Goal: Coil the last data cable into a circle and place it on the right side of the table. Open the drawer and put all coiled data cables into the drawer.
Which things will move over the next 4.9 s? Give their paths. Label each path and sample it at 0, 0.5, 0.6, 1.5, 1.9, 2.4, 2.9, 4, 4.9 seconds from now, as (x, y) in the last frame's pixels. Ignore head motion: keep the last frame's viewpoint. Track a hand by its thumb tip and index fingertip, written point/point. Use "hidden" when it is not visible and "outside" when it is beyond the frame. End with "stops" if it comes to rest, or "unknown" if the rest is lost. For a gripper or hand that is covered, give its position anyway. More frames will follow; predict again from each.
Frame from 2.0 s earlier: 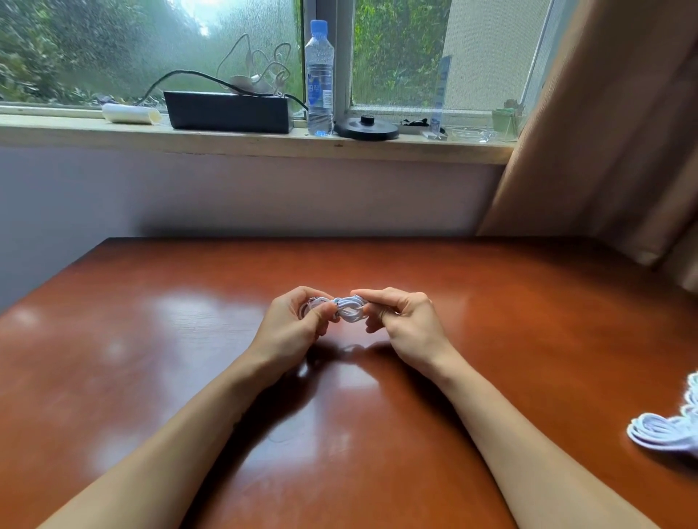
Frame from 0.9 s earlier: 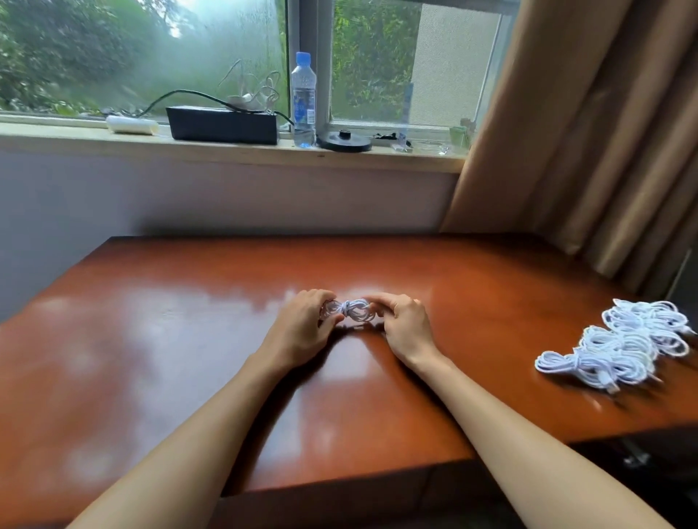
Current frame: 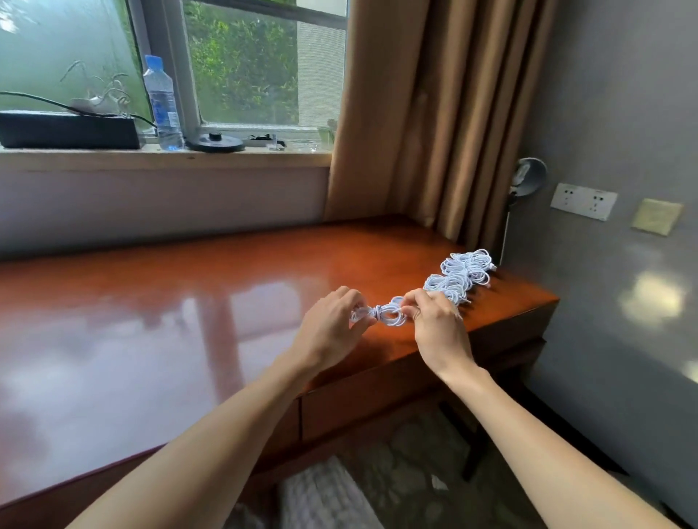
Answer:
coiled white data cable: (378, 313) (401, 315) stops
wooden drawer with ring pull: (142, 485) (142, 485) (142, 485) (142, 485) (142, 485) (142, 485) (142, 485) outside outside
left hand: (373, 316)/(363, 308) (402, 323)/(385, 321) (404, 320)/(387, 318) (352, 349)/(350, 330) (214, 451)/(219, 453) outside outside outside outside
right hand: (407, 309)/(405, 307) (429, 312)/(430, 310) (430, 311)/(431, 309) (404, 343)/(396, 326) (295, 424)/(284, 404) outside/(76, 527) outside outside outside

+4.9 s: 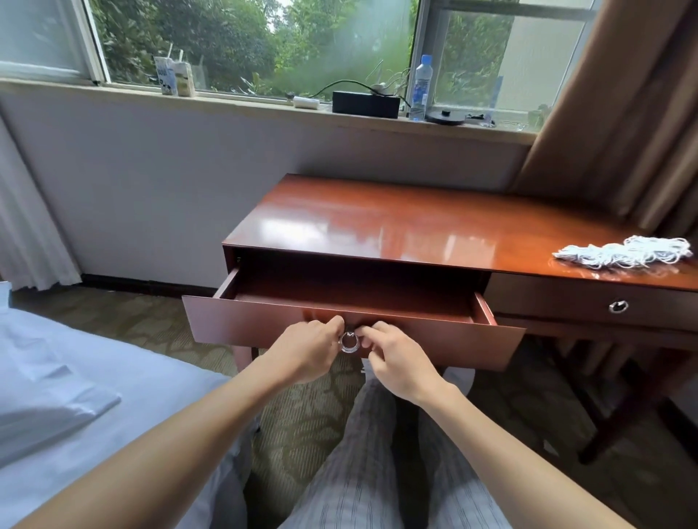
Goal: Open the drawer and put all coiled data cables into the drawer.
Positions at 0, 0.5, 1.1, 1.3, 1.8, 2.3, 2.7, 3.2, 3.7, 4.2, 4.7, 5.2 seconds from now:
coiled white data cable: (579, 257) (579, 257) (579, 257) (579, 257) (579, 257) (585, 257) (577, 259) (556, 256) (497, 261) (433, 289) (413, 318) (421, 319)
coiled white data cable: (592, 253) (592, 253) (592, 253) (592, 253) (592, 253) (598, 255) (590, 259) (583, 260) (533, 275) (461, 304) (444, 337) (448, 344)
wooden drawer with ring pull: (349, 330) (314, 362) stops
left hand: (337, 339)/(335, 336) (366, 314)/(370, 311) (465, 278)/(468, 275) (502, 265)/(503, 264) (567, 259)/(568, 256) (576, 253)/(573, 249) (580, 256)/(574, 249) (553, 256)/(556, 248) (495, 261)/(499, 256) (432, 284)/(432, 283) (411, 317)/(413, 312) (427, 319)/(416, 322)
right hand: (373, 348)/(355, 335) (408, 321)/(395, 313) (519, 279)/(504, 275) (551, 268)/(537, 265) (619, 261)/(606, 259) (614, 250)/(603, 243) (599, 253)/(593, 243) (598, 253)/(590, 245) (550, 263)/(544, 256) (474, 288)/(469, 281) (462, 313)/(449, 313) (466, 313)/(452, 319)

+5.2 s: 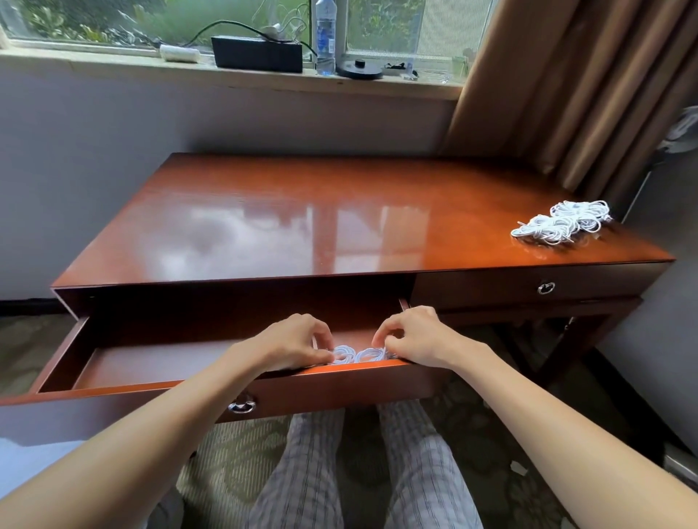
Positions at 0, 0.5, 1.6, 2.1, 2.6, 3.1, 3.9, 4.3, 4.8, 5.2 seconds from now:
coiled white data cable: (539, 232) (539, 232) (539, 232) (539, 232) (542, 232) (534, 237) (489, 251) (433, 266) (344, 300) (318, 326)
coiled white data cable: (552, 225) (552, 225) (552, 225) (552, 225) (552, 225) (553, 227) (533, 248) (483, 271) (397, 304) (365, 328)
left hand: (340, 359)/(331, 355) (341, 358)/(328, 357) (453, 273)/(452, 273) (512, 240)/(512, 241) (527, 233)/(535, 218) (533, 238)/(531, 227) (489, 250)/(493, 242) (437, 268)/(437, 260) (347, 299)/(346, 295) (314, 327)/(318, 318)
right hand: (388, 337)/(372, 347) (386, 337)/(371, 345) (501, 270)/(487, 262) (560, 244)/(549, 236) (572, 242)/(560, 223) (564, 236)/(559, 225) (553, 250)/(546, 240) (502, 269)/(493, 261) (413, 299)/(402, 290) (376, 321)/(365, 315)

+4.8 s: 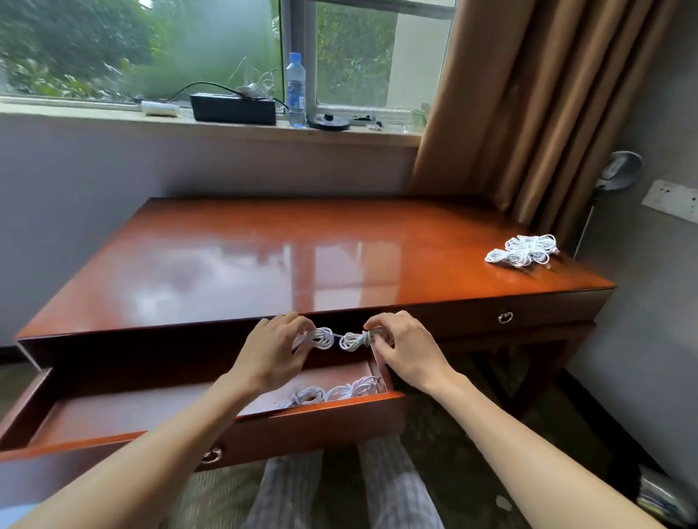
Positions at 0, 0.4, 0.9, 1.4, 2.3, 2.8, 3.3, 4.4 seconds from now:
coiled white data cable: (313, 338) (288, 365) (299, 385) stops
coiled white data cable: (362, 340) (333, 365) (340, 382) stops
coiled white data cable: (507, 257) (507, 257) (507, 257) (507, 257) (507, 257) (507, 257) (507, 257) (483, 259)
coiled white data cable: (527, 254) (527, 254) (527, 254) (527, 254) (527, 254) (527, 254) (527, 254) (513, 266)
left hand: (314, 338)/(313, 334) (283, 366)/(287, 357) (294, 381)/(297, 379) (303, 367)/(307, 358) (418, 294)/(424, 278) (466, 278)/(473, 263) (491, 266)/(491, 251) (475, 263)/(481, 256)
right hand: (375, 335)/(365, 326) (342, 357)/(331, 353) (350, 363)/(337, 364) (352, 357)/(337, 353) (474, 285)/(462, 277) (518, 272)/(512, 260) (520, 269)/(518, 255) (515, 264)/(515, 260)

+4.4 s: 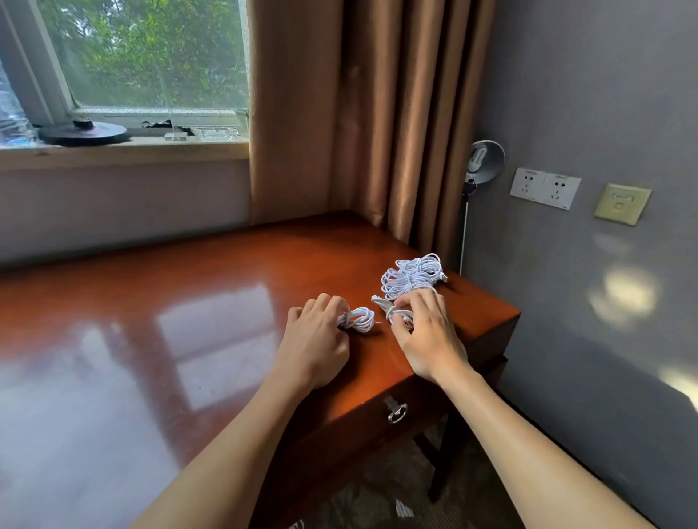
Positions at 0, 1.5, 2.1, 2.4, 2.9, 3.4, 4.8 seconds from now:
coiled white data cable: (351, 320) outside outside outside outside outside hidden
coiled white data cable: (397, 313) (241, 458) outside outside outside outside outside
left hand: (338, 333)/(346, 316) outside outside outside outside outside (313, 390)/(324, 356)
right hand: (396, 315)/(396, 308) (243, 516)/(204, 472) outside outside outside outside (394, 365)/(381, 342)

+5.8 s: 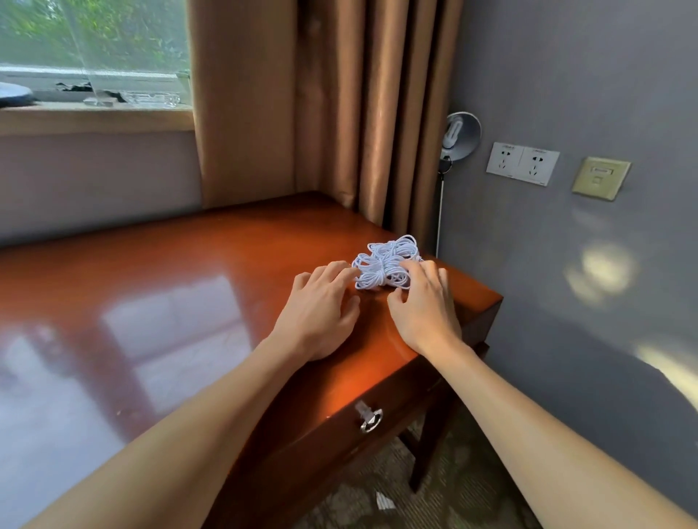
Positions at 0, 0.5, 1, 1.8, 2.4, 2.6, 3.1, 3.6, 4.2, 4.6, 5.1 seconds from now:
coiled white data cable: (381, 276) (355, 284) (342, 290) (328, 317) (220, 493) outside hidden hidden hidden hidden hidden
coiled white data cable: (383, 263) (383, 263) (379, 279) (381, 306) (303, 448) outside outside hidden hidden hidden hidden
left hand: (354, 295)/(359, 269) (350, 294)/(349, 273) (339, 294)/(335, 281) (321, 324)/(324, 309) (203, 515)/(214, 469) outside unknown
right hand: (401, 286)/(402, 260) (400, 287)/(392, 247) (390, 284)/(387, 264) (382, 311)/(387, 294) (299, 470)/(311, 421) outside/(226, 502) outside unknown

